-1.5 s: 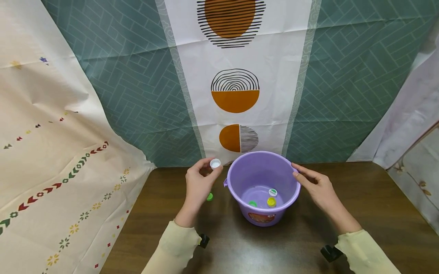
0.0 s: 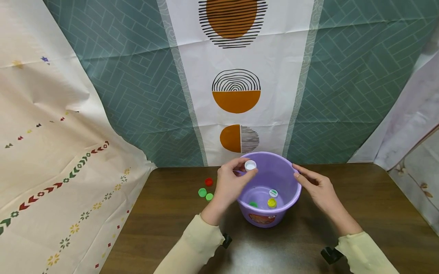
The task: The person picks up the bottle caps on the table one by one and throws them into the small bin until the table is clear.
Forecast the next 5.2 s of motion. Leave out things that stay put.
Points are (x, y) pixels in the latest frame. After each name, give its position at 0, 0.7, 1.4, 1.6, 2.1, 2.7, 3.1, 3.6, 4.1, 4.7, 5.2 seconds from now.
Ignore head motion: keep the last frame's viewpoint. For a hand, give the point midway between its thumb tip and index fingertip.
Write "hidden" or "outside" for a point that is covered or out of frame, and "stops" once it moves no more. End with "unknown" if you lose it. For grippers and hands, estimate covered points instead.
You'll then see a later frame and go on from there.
white bottle cap: (250, 165) (254, 166) (280, 199) stops
left hand: (252, 166) (256, 167) (255, 165) (251, 164) (224, 161) (202, 172) (199, 179) (198, 189) (201, 194) stops

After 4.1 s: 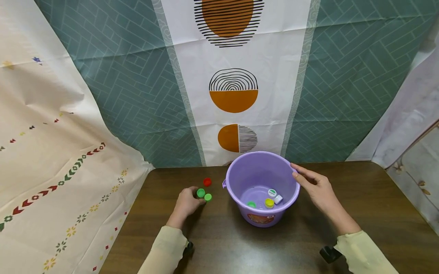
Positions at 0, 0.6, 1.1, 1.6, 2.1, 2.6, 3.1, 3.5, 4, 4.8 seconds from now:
green bottle cap: (201, 193) (201, 193) (201, 194) (198, 191) (199, 183) (201, 173) (207, 168) (211, 166) (218, 164) (237, 163)
left hand: (199, 195) (201, 195) (200, 195) (197, 192) (199, 184) (201, 174) (206, 169) (211, 168) (218, 165) (237, 165)

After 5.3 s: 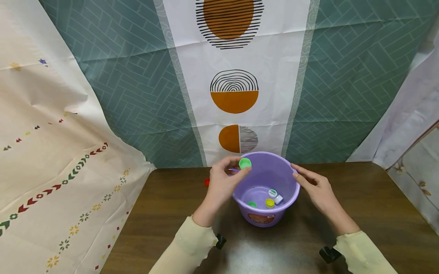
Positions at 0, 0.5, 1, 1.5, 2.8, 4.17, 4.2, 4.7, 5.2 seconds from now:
green bottle cap: (245, 164) (248, 171) (247, 199) stops
left hand: (245, 165) (246, 163) (245, 163) (236, 162) (200, 179) (209, 196) stops

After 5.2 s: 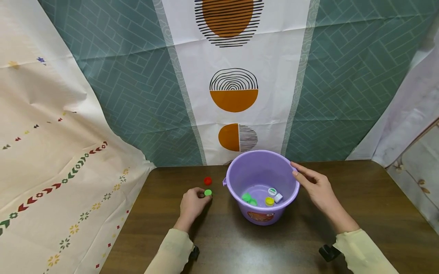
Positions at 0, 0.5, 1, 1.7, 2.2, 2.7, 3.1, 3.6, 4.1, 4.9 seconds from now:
light green bottle cap: (208, 193) (203, 188) (202, 179) (208, 171) (212, 168) (222, 165) (235, 164) (248, 165) (256, 166) (261, 204)
left hand: (206, 195) (201, 190) (200, 182) (206, 174) (210, 171) (220, 168) (233, 167) (247, 168) (254, 169) (253, 167)

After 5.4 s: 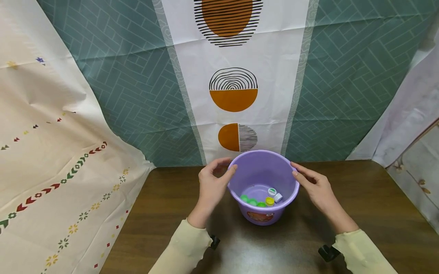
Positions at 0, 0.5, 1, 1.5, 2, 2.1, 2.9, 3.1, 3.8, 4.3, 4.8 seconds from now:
red bottle cap: (208, 181) (208, 181) (208, 181) (208, 181) (207, 180) (208, 180) (208, 180) (206, 180) (204, 177) (205, 173) (207, 167)
left hand: (231, 164) (205, 169) (198, 173) (201, 178) (205, 182) (205, 182) (205, 182) (204, 182) (204, 178) (205, 174) (207, 169)

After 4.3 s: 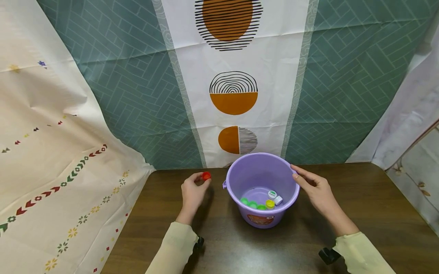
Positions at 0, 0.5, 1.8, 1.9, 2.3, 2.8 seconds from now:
red bottle cap: (206, 176) (207, 170) (225, 162) (228, 161) (246, 164) (253, 166)
left hand: (205, 177) (207, 171) (225, 163) (228, 163) (245, 166) (252, 168)

